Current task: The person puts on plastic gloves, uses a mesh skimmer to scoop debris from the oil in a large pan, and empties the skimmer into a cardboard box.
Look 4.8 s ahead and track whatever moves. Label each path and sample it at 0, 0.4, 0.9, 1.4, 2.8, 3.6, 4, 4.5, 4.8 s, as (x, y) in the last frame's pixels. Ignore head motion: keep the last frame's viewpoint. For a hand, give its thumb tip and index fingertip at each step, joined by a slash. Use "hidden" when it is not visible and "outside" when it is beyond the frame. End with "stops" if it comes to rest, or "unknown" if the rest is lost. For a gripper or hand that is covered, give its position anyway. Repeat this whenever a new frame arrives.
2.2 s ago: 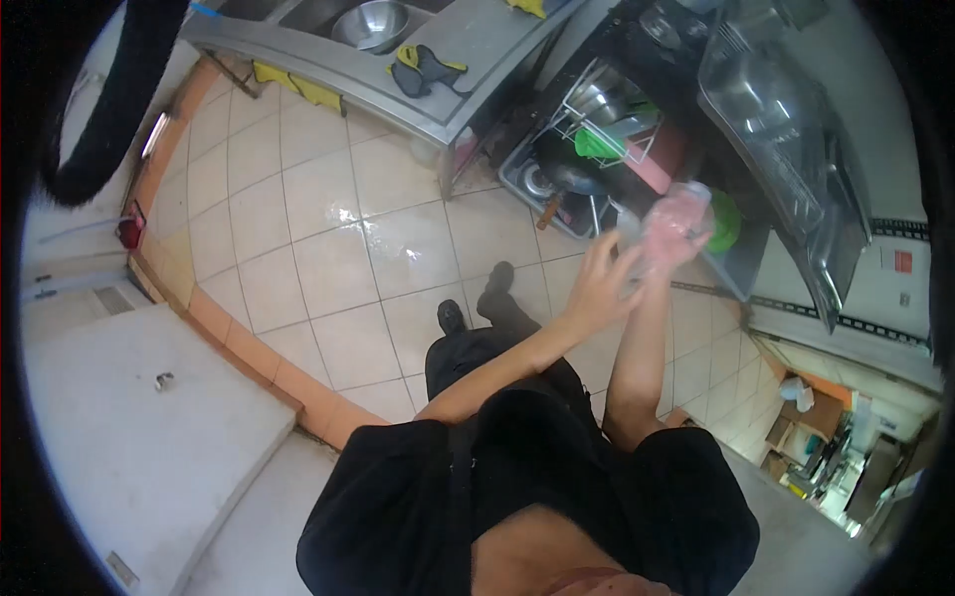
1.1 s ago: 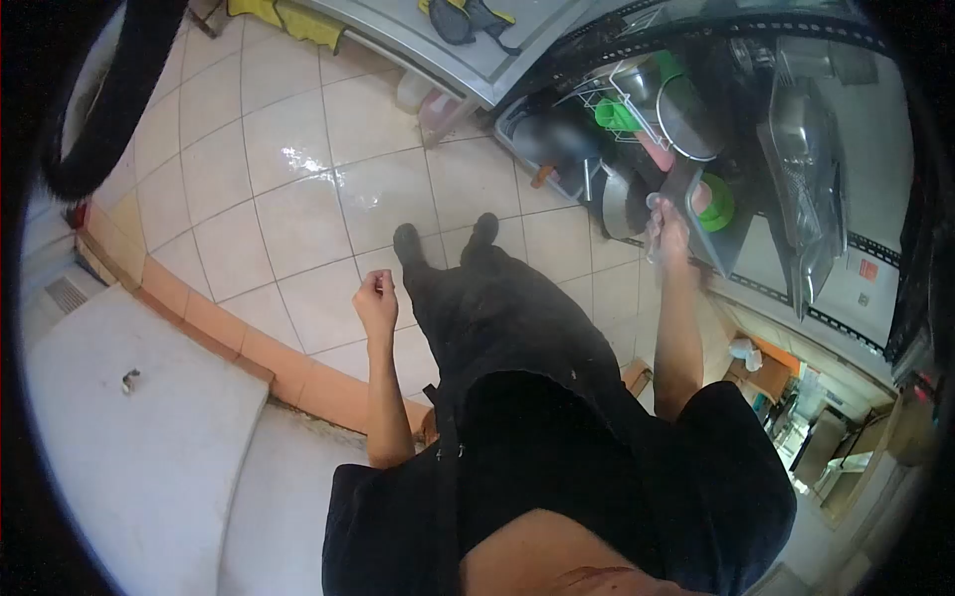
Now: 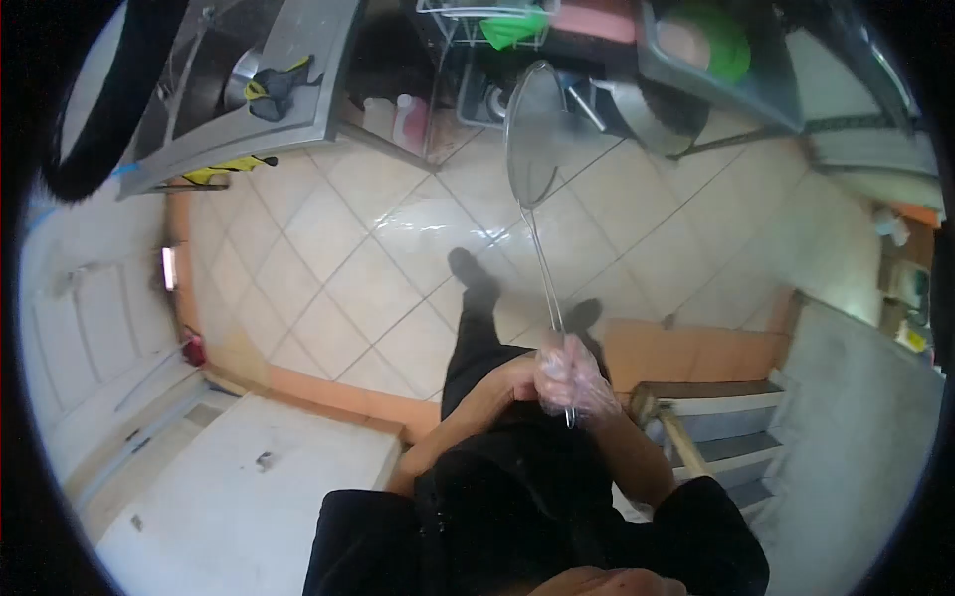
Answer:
long-handled metal mesh skimmer: (533, 142) (769, 238) (914, 230) (908, 311) (921, 362) hidden hidden hidden hidden
left hand: (556, 350)/(568, 357) (715, 411)/(712, 419) (829, 350)/(824, 355) (848, 242)/(843, 241) (902, 265)/(901, 265) (921, 305)/(920, 304) (907, 334)/(905, 335) stops
right hand: (562, 337)/(556, 356) (719, 409)/(718, 428) (875, 333)/(872, 343) (889, 332)/(883, 328) (913, 349)/(912, 347) unknown

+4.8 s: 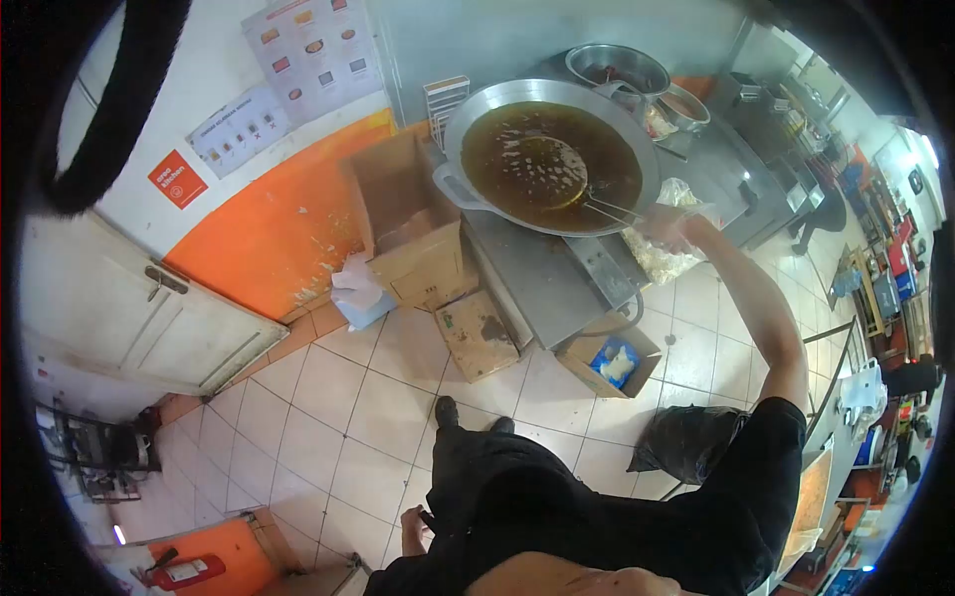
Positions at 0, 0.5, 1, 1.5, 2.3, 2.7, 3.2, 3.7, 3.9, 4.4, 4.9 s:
long-handled metal mesh skimmer: (549, 174) (521, 179) (533, 153) (554, 144) (562, 136) (551, 148) (551, 143) (523, 123) (422, 91) (364, 152) (353, 220)
left hand: (419, 506)/(423, 507) (402, 473)/(404, 473) (384, 448)/(385, 450) (386, 419)/(387, 421) (377, 423)/(378, 426) (379, 408)/(383, 412) (375, 424)/(378, 424) (364, 328)/(367, 334) (368, 237)/(362, 244) (352, 256)/(352, 259) (348, 262)/(350, 259)
right hand: (637, 230)/(651, 242) (622, 247)/(634, 261) (614, 247)/(617, 266) (593, 244)/(592, 256) (605, 240)/(594, 242) (610, 247)/(595, 254) (642, 233)/(639, 238) (613, 206)/(602, 210) (496, 171)/(486, 178) (371, 228)/(377, 228) (367, 243)/(372, 241)

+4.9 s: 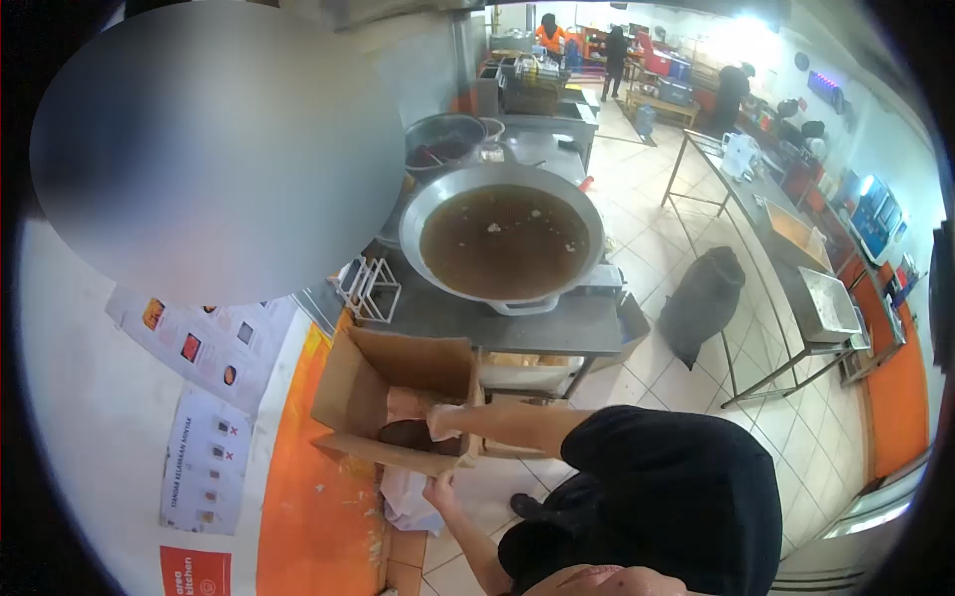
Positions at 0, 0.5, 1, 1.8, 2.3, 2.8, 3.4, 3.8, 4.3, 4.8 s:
long-handled metal mesh skimmer: (410, 437) (410, 425) (393, 368) (541, 141) (539, 175) (546, 236) (509, 265) (516, 253) (516, 226) (517, 215)
left hand: (448, 470)/(442, 467) (453, 472)/(445, 465) (449, 465)/(443, 459) (511, 561)/(516, 563) (513, 541)/(516, 541) (540, 556)/(543, 556) (529, 548)/(529, 550) (526, 549)/(528, 550) (516, 545)/(519, 546) (505, 543)/(509, 545)
right hand: (449, 438)/(445, 433) (447, 429)/(452, 423) (474, 408)/(476, 405) (631, 195)/(624, 191) (627, 199)/(624, 198) (631, 231)/(643, 232) (629, 268)/(641, 270) (631, 260)/(645, 267) (618, 253)/(621, 265) (608, 253)/(611, 266)

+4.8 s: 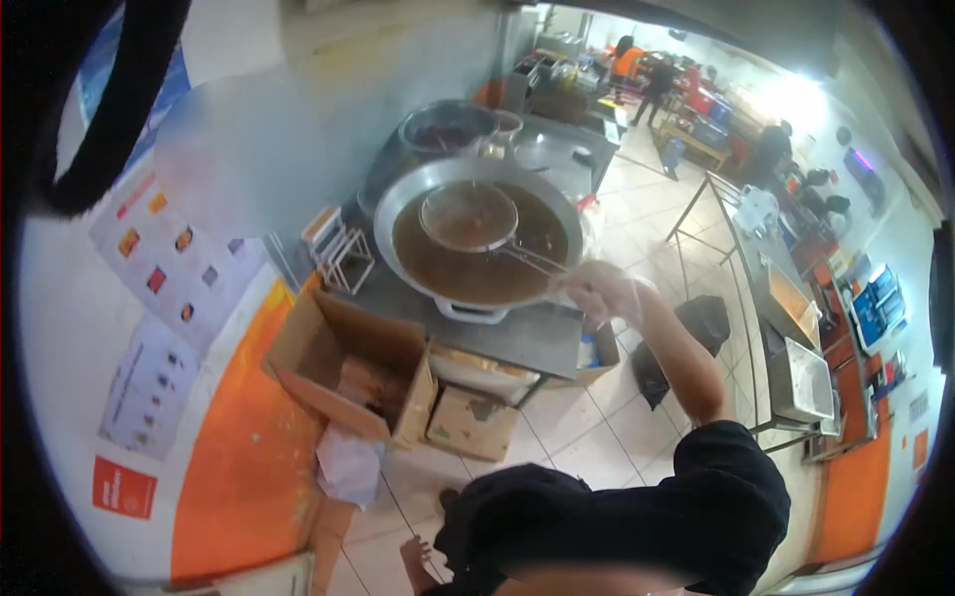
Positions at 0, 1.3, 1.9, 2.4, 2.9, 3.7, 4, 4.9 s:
long-handled metal mesh skimmer: (473, 219) (347, 394) (358, 410) (354, 407) (345, 249) (488, 178) (470, 222) (446, 258)
left hand: (416, 536)/(421, 538) (391, 523)/(396, 524) (375, 423)/(371, 416) (372, 437)/(362, 422) (387, 519)/(388, 518) (450, 570)/(452, 569) (459, 574)/(462, 573) (430, 553)/(432, 551)
right hand: (561, 279)/(561, 293) (394, 398)/(396, 399) (410, 408)/(407, 404) (395, 412)/(396, 409) (473, 352)/(467, 348) (571, 228)/(573, 225) (564, 241)/(574, 242) (580, 291)/(580, 297)

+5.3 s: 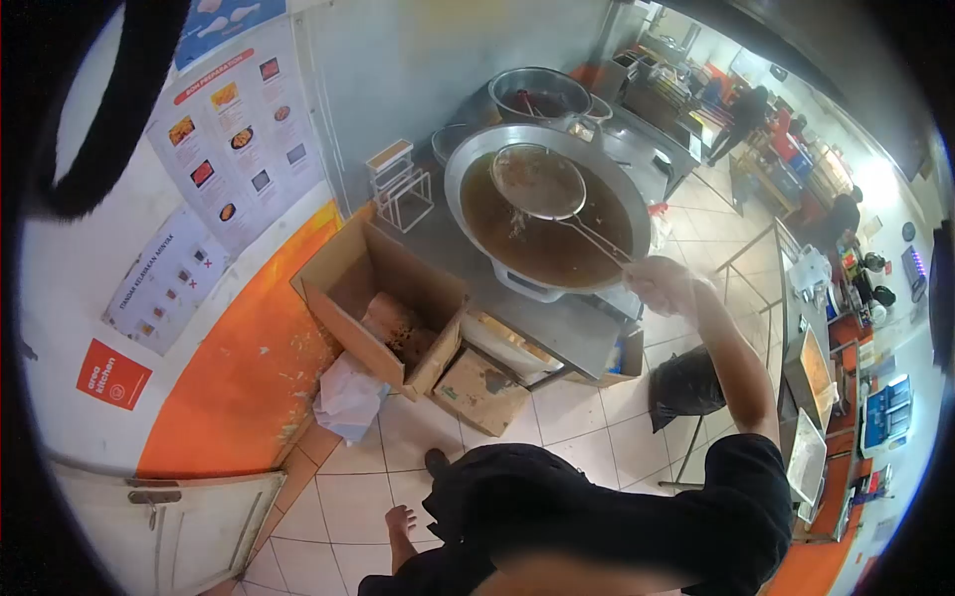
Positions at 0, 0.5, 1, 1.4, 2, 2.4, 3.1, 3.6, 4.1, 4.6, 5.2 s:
long-handled metal mesh skimmer: (542, 183) (550, 180) (495, 154) (393, 289) (363, 336) (371, 329) (405, 170) (617, 148) (581, 208) (534, 235) (544, 208)
left hand: (403, 506)/(405, 505) (372, 392)/(366, 393) (382, 360)/(376, 353) (373, 378)/(370, 371) (374, 378)/(372, 376) (377, 378)/(371, 373) (365, 444)/(367, 446) (396, 513)/(398, 514) (410, 527)/(412, 527) (411, 512)/(409, 512) (410, 514)/(411, 513)
right hand: (636, 272)/(638, 288) (616, 264)/(608, 276) (564, 298)/(552, 310) (439, 352)/(444, 348) (403, 362)/(409, 361) (420, 361)/(422, 359) (497, 309)/(494, 324) (673, 234)/(671, 224) (655, 258)/(667, 268) (647, 289)/(658, 303) (646, 295)/(657, 306)

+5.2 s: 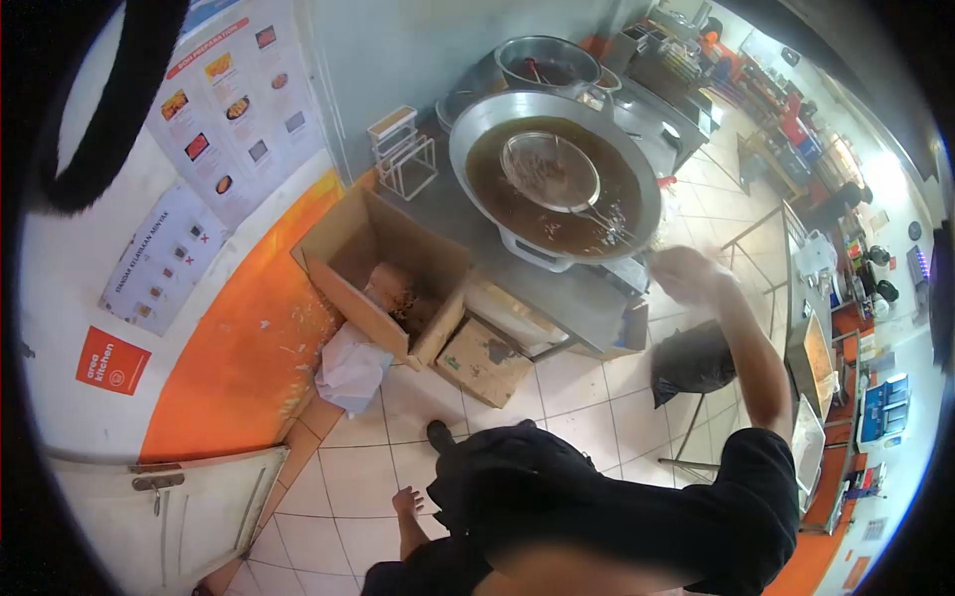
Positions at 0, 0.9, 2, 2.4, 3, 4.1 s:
long-handled metal mesh skimmer: (554, 174) (552, 175) (355, 295) (346, 299) (590, 120) (529, 174)
left hand: (413, 488)/(414, 487) (384, 445)/(385, 443) (374, 358)/(364, 344) (375, 355)/(366, 342) (372, 441)/(376, 442) (406, 487)/(407, 488)
right hand: (658, 269)/(669, 281) (651, 258)/(650, 274) (392, 317)/(397, 316) (396, 338)/(400, 333) (661, 258)/(658, 259) (633, 237)/(639, 242)

